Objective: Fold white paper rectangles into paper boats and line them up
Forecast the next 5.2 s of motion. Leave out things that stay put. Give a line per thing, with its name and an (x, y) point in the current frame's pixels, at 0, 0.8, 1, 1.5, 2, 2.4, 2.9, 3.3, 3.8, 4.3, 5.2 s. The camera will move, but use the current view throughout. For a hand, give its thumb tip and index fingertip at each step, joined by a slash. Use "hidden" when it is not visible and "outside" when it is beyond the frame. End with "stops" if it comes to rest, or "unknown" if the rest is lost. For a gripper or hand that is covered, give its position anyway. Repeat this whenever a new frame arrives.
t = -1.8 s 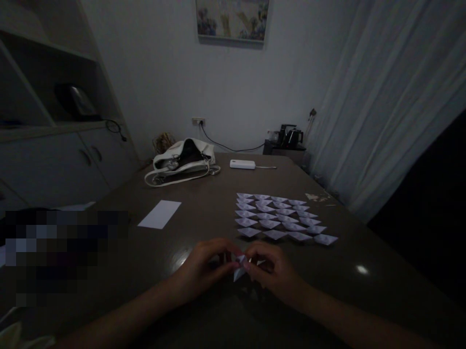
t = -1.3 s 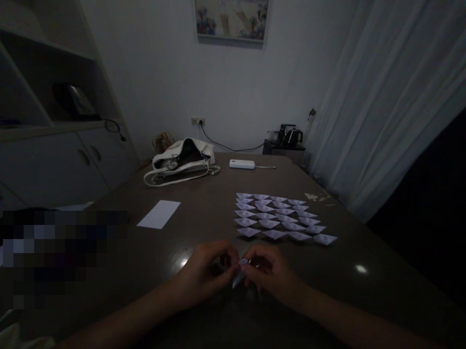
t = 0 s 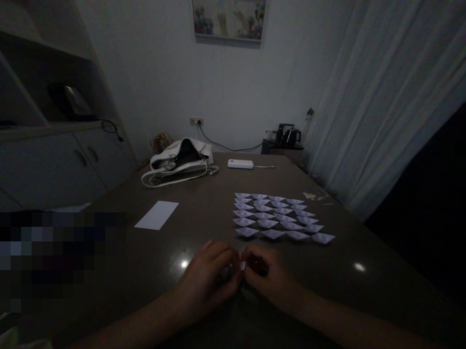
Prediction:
partly folded white paper boat: (242, 266) (244, 261) (244, 263) (246, 268) (242, 263) (243, 264) (242, 263) (238, 256) (238, 263) (235, 284) (235, 282)
left hand: (235, 273)/(239, 274) (237, 257)/(238, 259) (239, 260)/(239, 266) (241, 267)/(241, 271) (237, 261)/(237, 267) (236, 261)/(236, 266) (238, 268)/(240, 261) (238, 261)/(236, 260) (239, 263)/(235, 267) (242, 271)/(234, 283) (244, 273)/(231, 281)
right hand: (243, 270)/(242, 271) (246, 254)/(244, 258) (244, 256)/(240, 259) (243, 261)/(240, 263) (244, 256)/(242, 258) (244, 255)/(246, 263) (250, 253)/(246, 257) (249, 249)/(245, 255) (250, 252)/(245, 262) (236, 290)/(241, 279) (237, 276)/(240, 279)

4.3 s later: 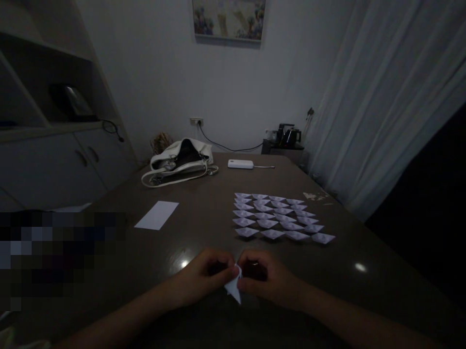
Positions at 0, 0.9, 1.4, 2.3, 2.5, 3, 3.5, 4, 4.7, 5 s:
partly folded white paper boat: (234, 284) (234, 282) (236, 281) (236, 283) (237, 282) (237, 281) (237, 280) (239, 274) stops
left hand: (242, 271)/(234, 282) (243, 273)/(231, 281) (240, 273)/(236, 275) (235, 278)/(235, 281) (236, 277)/(236, 279) (238, 275)/(235, 276) (238, 273)/(236, 276) (239, 262)/(235, 269) (241, 261)/(234, 268) (240, 257)/(234, 268)
right hand: (235, 290)/(240, 278) (237, 276)/(239, 278) (239, 278)/(240, 281) (242, 283)/(237, 283) (242, 280)/(240, 283) (240, 277)/(242, 280) (241, 277)/(243, 280) (245, 269)/(247, 271) (241, 260)/(240, 262) (238, 261)/(245, 268)

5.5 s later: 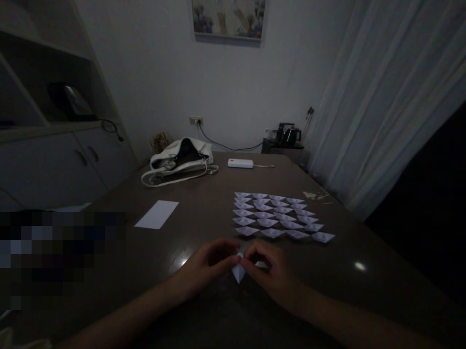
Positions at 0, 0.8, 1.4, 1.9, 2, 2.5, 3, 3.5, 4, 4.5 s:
left hand: (241, 257)/(243, 250) (238, 257)/(240, 249) (238, 257)/(240, 255) (239, 259)/(237, 263) (240, 257)/(238, 263) (235, 253)/(234, 257) (236, 253)/(234, 257) (237, 253)/(234, 258) (236, 254)/(235, 261) (237, 256)/(235, 265)
right hand: (241, 261)/(246, 266) (238, 259)/(238, 263) (238, 261)/(242, 272) (237, 263)/(243, 279) (239, 261)/(245, 278) (240, 257)/(245, 275) (240, 258)/(247, 276) (240, 260)/(246, 283) (238, 267)/(250, 284) (241, 263)/(250, 286)

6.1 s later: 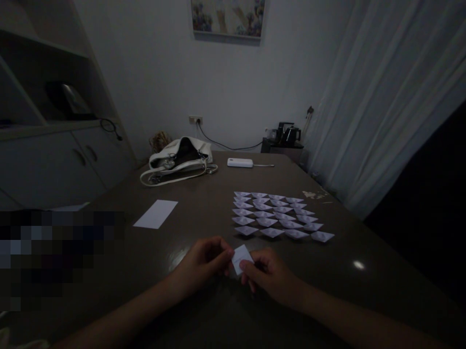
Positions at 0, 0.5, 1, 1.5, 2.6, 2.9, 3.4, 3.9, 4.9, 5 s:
partly folded white paper boat: (242, 259) (242, 259) (243, 259) (236, 268) (241, 254) (239, 256) (240, 258) (237, 255) (240, 260) (239, 260)
left hand: (237, 252)/(231, 261) (236, 252)/(231, 265) (235, 256)/(231, 267) (234, 254)/(231, 263) (235, 262)/(237, 254) (236, 265)/(236, 258) (237, 266)/(235, 262) (232, 251)/(229, 256) (235, 256)/(228, 264) (235, 257)/(228, 265)
right hand: (238, 262)/(241, 285) (239, 260)/(244, 283) (238, 265)/(242, 282) (236, 272)/(245, 293) (245, 244)/(247, 260) (243, 248)/(241, 250) (241, 251)/(239, 253) (241, 260)/(239, 249) (242, 254)/(249, 262) (243, 254)/(247, 257)

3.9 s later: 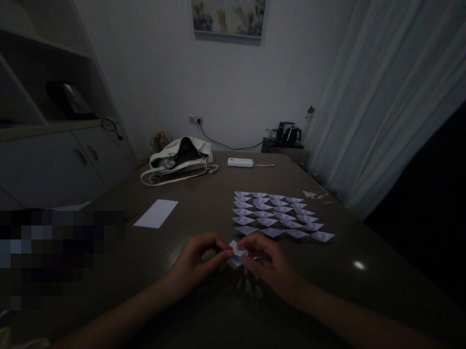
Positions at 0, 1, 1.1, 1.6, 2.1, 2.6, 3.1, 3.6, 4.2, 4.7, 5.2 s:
partly folded white paper boat: (237, 255) (240, 259) (240, 259) (240, 261) (238, 262) (238, 264) (238, 265) (238, 267) (238, 267) (239, 267) (240, 263)
left hand: (232, 250)/(229, 256) (235, 256)/(228, 264) (235, 256)/(228, 264) (236, 256)/(228, 263) (237, 258)/(243, 250) (238, 256)/(240, 250) (237, 258)/(240, 253) (240, 264)/(238, 255) (241, 265)/(239, 257) (240, 264)/(239, 254) (238, 257)/(232, 273)
right hand: (241, 259)/(239, 249) (242, 254)/(249, 262) (243, 253)/(247, 257) (243, 255)/(251, 262) (241, 258)/(245, 258) (241, 258)/(242, 256) (242, 258)/(242, 256) (241, 259)/(241, 257) (241, 260)/(241, 258) (241, 259)/(242, 256) (244, 257)/(245, 256)

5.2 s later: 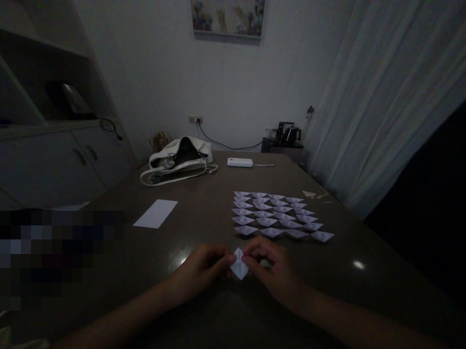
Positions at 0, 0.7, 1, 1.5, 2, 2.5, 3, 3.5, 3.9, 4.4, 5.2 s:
partly folded white paper boat: (240, 264) (242, 258) (242, 258) (242, 258) (241, 259) (241, 260) (237, 273) (235, 265) (235, 265) (235, 267) (234, 271)
left hand: (238, 257)/(232, 273) (235, 252)/(228, 267) (238, 253)/(230, 263) (234, 251)/(228, 267) (234, 253)/(228, 268) (234, 253)/(229, 267) (239, 266)/(228, 281) (237, 257)/(226, 273) (237, 258)/(226, 272) (238, 260)/(224, 273) (238, 266)/(230, 274)
right hand: (244, 258)/(244, 257) (247, 251)/(248, 252) (247, 250)/(249, 252) (247, 250)/(249, 252) (246, 251)/(248, 253) (245, 253)/(247, 254) (241, 264)/(240, 265) (241, 258)/(243, 267) (244, 254)/(245, 269) (242, 260)/(246, 273) (239, 267)/(241, 274)

